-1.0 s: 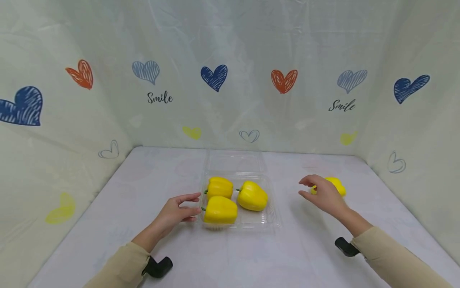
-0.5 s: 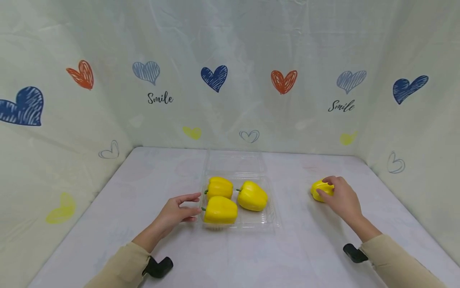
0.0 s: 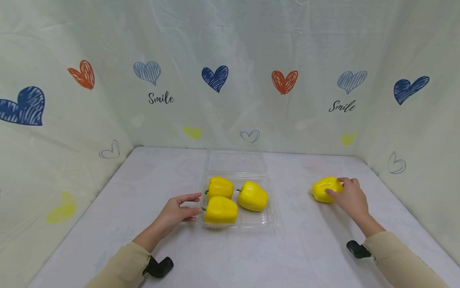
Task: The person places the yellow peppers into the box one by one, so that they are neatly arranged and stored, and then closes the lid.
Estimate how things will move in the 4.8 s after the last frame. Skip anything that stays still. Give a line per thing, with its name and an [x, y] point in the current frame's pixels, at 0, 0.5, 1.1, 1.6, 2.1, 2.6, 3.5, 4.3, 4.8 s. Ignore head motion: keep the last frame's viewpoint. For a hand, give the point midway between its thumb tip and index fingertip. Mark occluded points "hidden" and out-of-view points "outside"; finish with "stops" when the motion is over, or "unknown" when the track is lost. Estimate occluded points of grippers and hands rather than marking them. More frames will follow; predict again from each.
yellow bell pepper: [327, 190] [321, 196] [314, 197] [298, 193] [280, 196] [266, 206] [260, 209] [260, 214] [263, 211]
right hand: [333, 188] [317, 185] [310, 195] [295, 192] [277, 196] [262, 206] [256, 212] [257, 218] [269, 191]

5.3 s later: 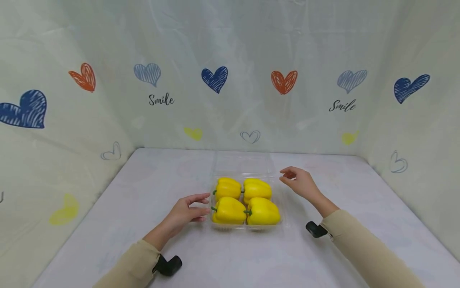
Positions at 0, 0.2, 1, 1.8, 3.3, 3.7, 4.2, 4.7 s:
left hand: [208, 204] [208, 203] [210, 202] [204, 167] [210, 162] [209, 163] [208, 164] [207, 167]
right hand: [280, 177] [279, 176] [276, 173] [276, 171] [277, 166] [279, 167] [281, 168] [288, 172]

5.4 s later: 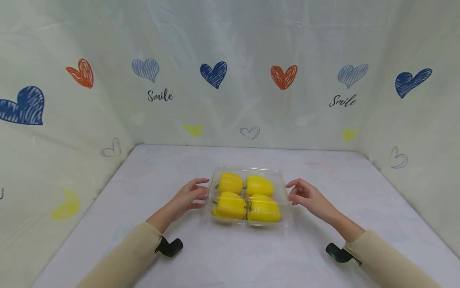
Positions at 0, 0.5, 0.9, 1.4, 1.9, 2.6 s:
left hand: [206, 186] [205, 200] [207, 198] [212, 216] stops
right hand: [287, 193] [286, 207] [287, 197] [288, 216] stops

